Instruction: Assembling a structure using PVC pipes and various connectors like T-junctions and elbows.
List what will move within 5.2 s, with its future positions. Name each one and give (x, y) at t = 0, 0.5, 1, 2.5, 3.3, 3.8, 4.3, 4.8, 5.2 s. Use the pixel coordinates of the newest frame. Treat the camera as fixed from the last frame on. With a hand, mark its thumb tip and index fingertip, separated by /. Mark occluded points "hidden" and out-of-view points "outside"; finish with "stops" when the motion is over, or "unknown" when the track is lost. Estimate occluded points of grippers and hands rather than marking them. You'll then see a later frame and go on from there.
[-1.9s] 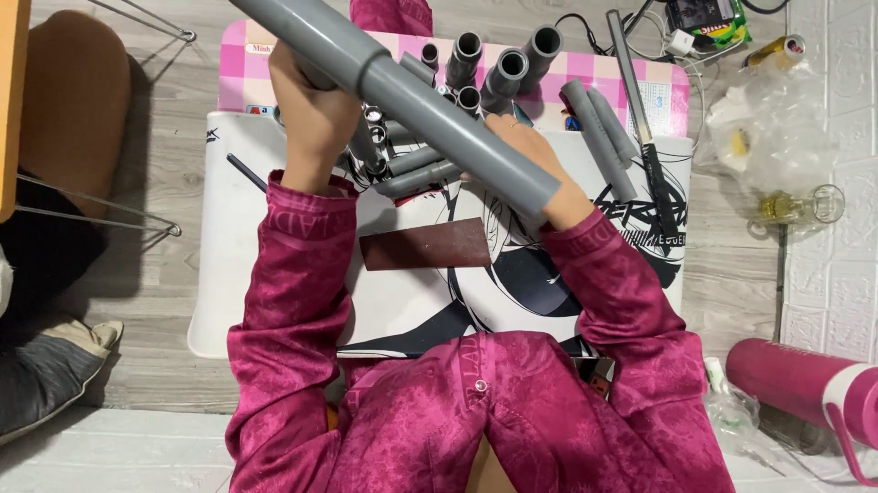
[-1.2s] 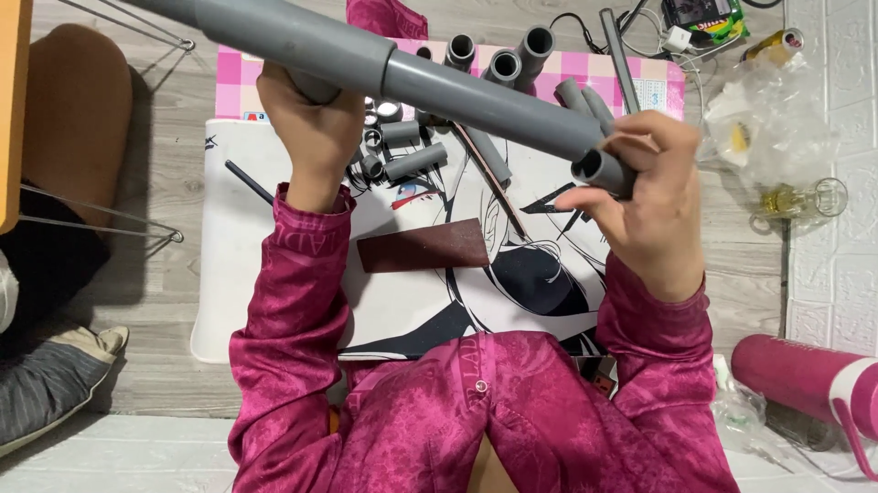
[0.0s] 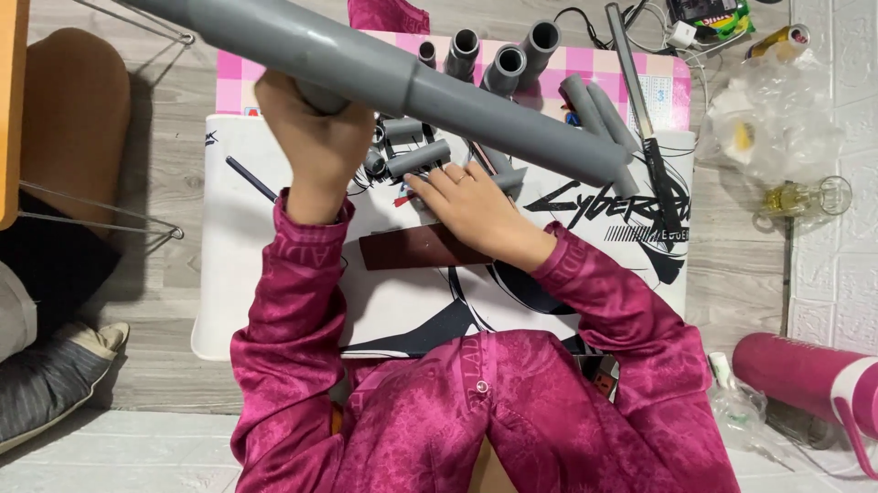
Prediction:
grey PVC T-assembly with tap: (316, 52) (325, 51) (325, 51) (342, 63) (231, 30) (185, 57) (265, 70) (289, 62) (260, 29)
narrow grey pipe with coupling: (494, 185) (466, 207) stops
wide grey PVC reducer: (505, 70) (505, 70) (521, 86) (654, 111) (497, 146) (512, 132) (498, 127) (488, 143) (645, 46)
left hand: (359, 75)/(321, 115) (370, 75)/(335, 107) (370, 73)/(333, 110) (386, 74)/(356, 114) (325, 45)/(311, 34) (299, 62)/(261, 30) (349, 79)/(328, 47) (376, 86)/(388, 80) (349, 49)/(331, 34)
right hand: (429, 204)/(412, 174) (498, 94)/(525, 37) (513, 102)/(547, 62) (674, 135)/(723, 95) (468, 171)/(470, 110) (495, 146)/(517, 98) (542, 117)/(504, 105) (521, 113)/(498, 154) (634, 51)/(667, 25)

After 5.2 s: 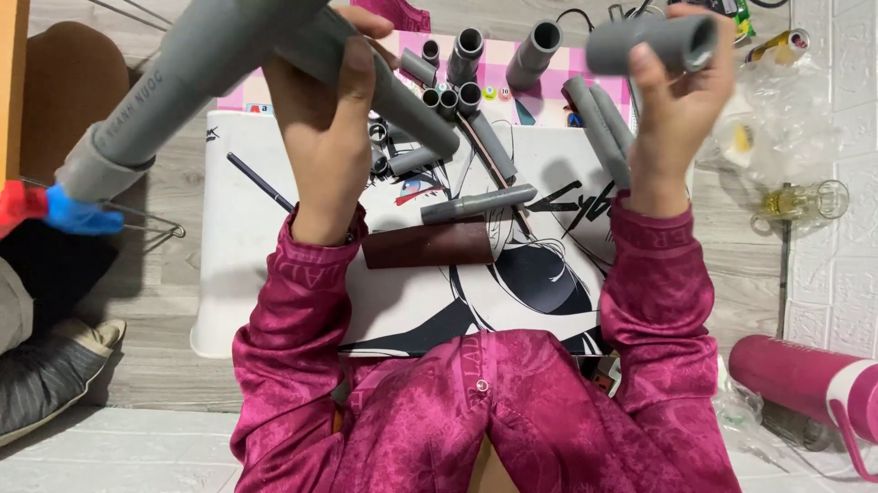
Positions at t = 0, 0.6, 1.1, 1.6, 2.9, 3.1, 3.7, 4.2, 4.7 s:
grey PVC T-assembly with tap: (268, 21) (258, 36) (252, 41) (219, 31) (221, 57) (212, 55) (226, 64) (429, 23) (443, 31)
wide grey PVC reducer: (652, 45) (512, 143) (529, 106) (532, 108) (506, 82) stops
tall grey PVC reducer: (534, 55) (534, 55) (534, 55) (534, 55) (532, 108) (522, 120) (492, 169) (459, 213) (456, 223)
left hand: (357, 42)/(338, 27) (356, 58)/(326, 17) (351, 62)/(321, 22) (323, 44)/(307, 26) (312, 76)/(299, 38) (314, 71)/(291, 35) (361, 82)/(372, 90) (490, 117)/(473, 53) (481, 122)/(475, 116)
right hand: (640, 50)/(673, 24) (488, 154)/(491, 120) (505, 127)/(511, 99) (514, 119)/(536, 80) (493, 111)/(520, 76) (487, 127)/(515, 90) (467, 189)/(478, 138) (433, 229)/(439, 217) (430, 243)/(440, 220)

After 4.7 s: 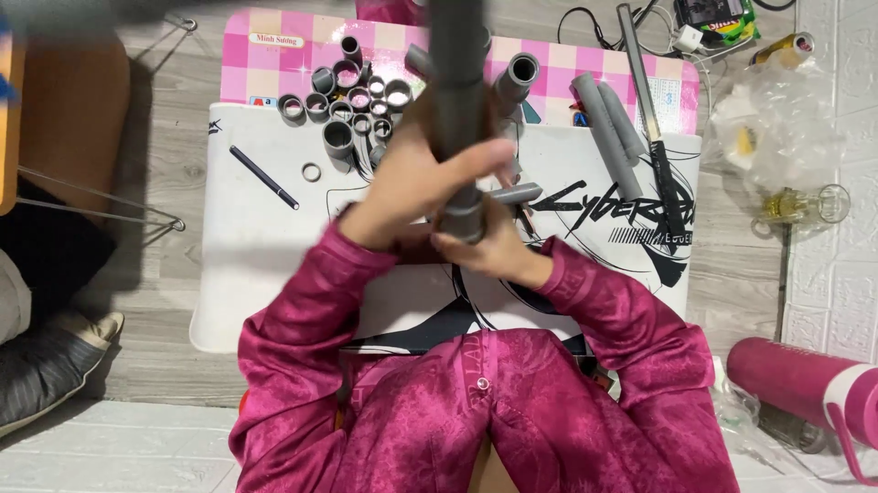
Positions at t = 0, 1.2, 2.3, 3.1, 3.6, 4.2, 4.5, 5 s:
grey PVC T-assembly with tap: (456, 27) (249, 15) (297, 13) (339, 7) (392, 6) (218, 15) (256, 13) (258, 20)
narrow grey pipe with coupling: (513, 196) (465, 212) stops
tall grey PVC reducer: (462, 222) (331, 196) (312, 208) (331, 210) (339, 206) (306, 189) (311, 195) (309, 195)
short grey PVC reducer: (339, 142) hidden (358, 126) (740, 3) (644, 45) (644, 12) (397, 189) (377, 167)
left hand: (491, 120)/(485, 114) (311, 17)/(283, 47) (356, 74)/(338, 86) (390, 81)/(365, 84) (402, 96)/(390, 84) (300, 41)/(272, 56) (322, 59)/(298, 58) (321, 58)/(298, 58)
right hand: (434, 242)/(445, 218) (491, 212)/(497, 202) (353, 145)/(361, 135) (736, 36)/outside (623, 72)/(662, 15) (630, 42)/outside (398, 205)/(385, 175) (461, 114)/(470, 91)

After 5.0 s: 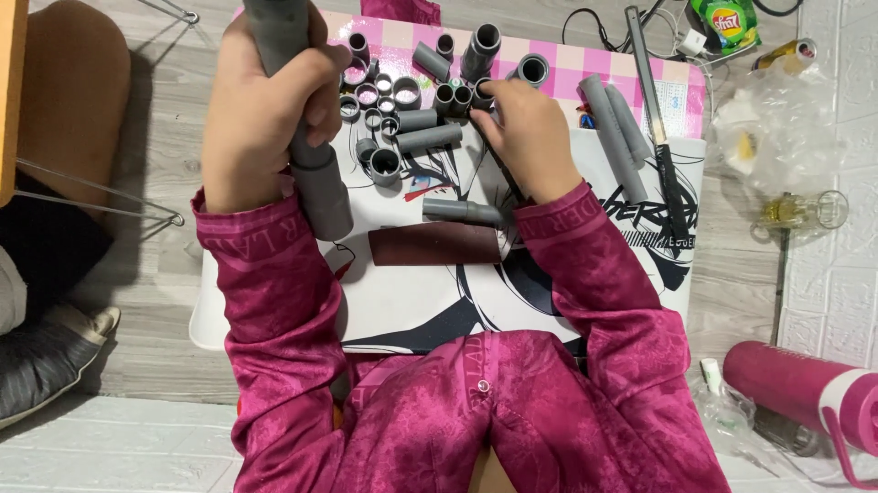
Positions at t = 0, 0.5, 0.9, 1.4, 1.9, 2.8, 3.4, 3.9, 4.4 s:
grey PVC T-assembly with tap: (277, 16) (304, 7) (347, 4) (332, 3) (287, 5) (288, 11) (346, 4) (275, 7) outside
tall grey PVC reducer: (324, 196) (329, 197) (352, 201) (331, 185) (326, 175) (329, 188) (344, 193) (328, 179) (309, 174)
short grey pipe piece: (484, 93) (722, 12) (775, 27) (744, 25) (582, 40) (476, 144) stops
short grey pipe piece: (462, 100) (462, 100) (462, 100) (462, 100) (462, 100) (467, 84) (726, 14) (721, 9) (471, 86)
left hand: (339, 56)/(316, 56) (362, 64)/(338, 59) (393, 75)/(372, 76) (373, 75)/(353, 71) (343, 42)/(317, 43) (345, 57)/(323, 53) (381, 81)/(369, 74) (332, 51)/(307, 33) (308, 41)/(284, 37)
right hand: (471, 115)/(480, 92) (729, 36)/(736, 17) (749, 52)/(734, 32) (740, 50)/(715, 52) (593, 70)/(585, 65) (479, 95)/(477, 94) (731, 41)/(720, 28) (700, 42)/(712, 18) (488, 79)/(485, 94)

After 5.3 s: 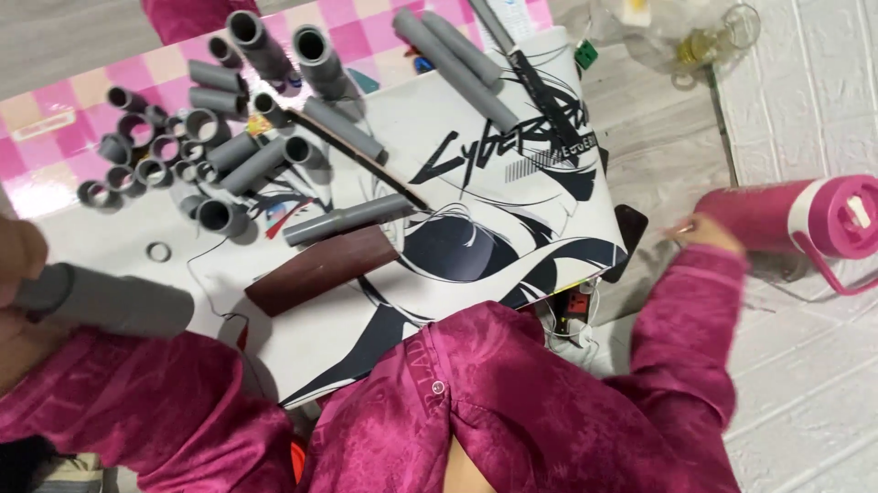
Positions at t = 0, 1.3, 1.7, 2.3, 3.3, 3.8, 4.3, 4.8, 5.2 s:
grey PVC T-assembly with tap: (34, 288) outside outside outside outside outside outside outside outside
tall grey PVC reducer: (130, 304) (124, 309) (63, 272) (21, 320) hidden hidden hidden hidden hidden
short grey pipe piece: (215, 77) (215, 77) (215, 77) hidden (427, 80) (394, 90) (333, 102) (202, 58) hidden
left hand: (67, 294)/(23, 287) outside outside outside outside outside outside outside outside
right hand: (663, 222)/(680, 226) (710, 124)/(689, 128) (313, 49)/(283, 59) (185, 56)/(191, 52) (428, 110)/(450, 75) (378, 110)/(432, 118) (318, 104)/(349, 114) (209, 59)/(204, 58) (214, 91)/(197, 81)

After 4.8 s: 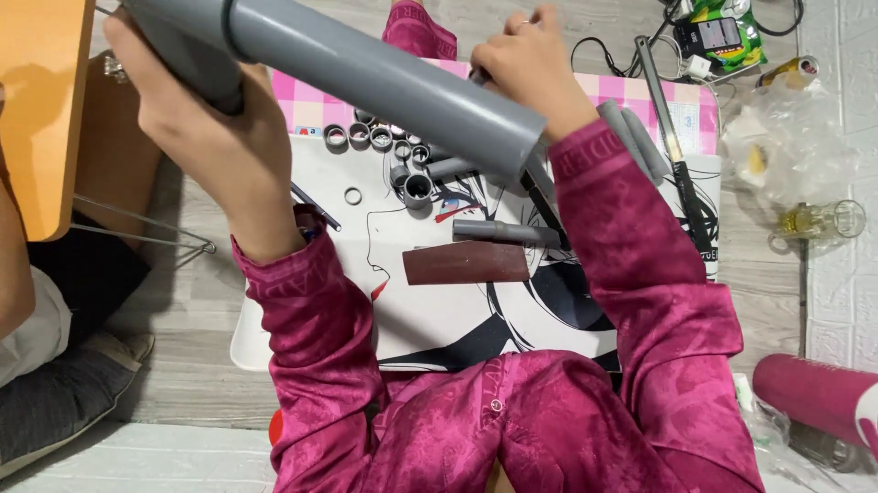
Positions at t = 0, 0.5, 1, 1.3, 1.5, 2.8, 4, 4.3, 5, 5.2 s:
grey PVC T-assembly with tap: (185, 21) (173, 41) (221, 41) (230, 42) (235, 44) (324, 35) (340, 21) (282, 19) (354, 27) (379, 25)
short grey pipe piece: (483, 74) hidden hidden hidden hidden (471, 117) stops
short grey pipe piece: (443, 147) (443, 147) (443, 147) (443, 147) (443, 147) (548, 178) (695, 157) (485, 128) (449, 149) (449, 149)
left hand: (217, 69)/(104, 15) (199, 79)/(87, 19) (245, 61)/outside (255, 56)/outside (259, 61)/outside (342, 51)/outside (348, 62)/(290, 19) (309, 51)/(244, 20) (366, 54)/(306, 16) (400, 58)/(336, 27)
right hand: (486, 76)/(483, 74) (471, 99)/(459, 87) (467, 81)/(465, 81) (462, 91)/(457, 92) (459, 104)/(453, 106) (569, 187)/(569, 142) (723, 142)/(697, 170) (501, 135)/(504, 126) (572, 93)/(575, 74) (686, 108)/(675, 65)

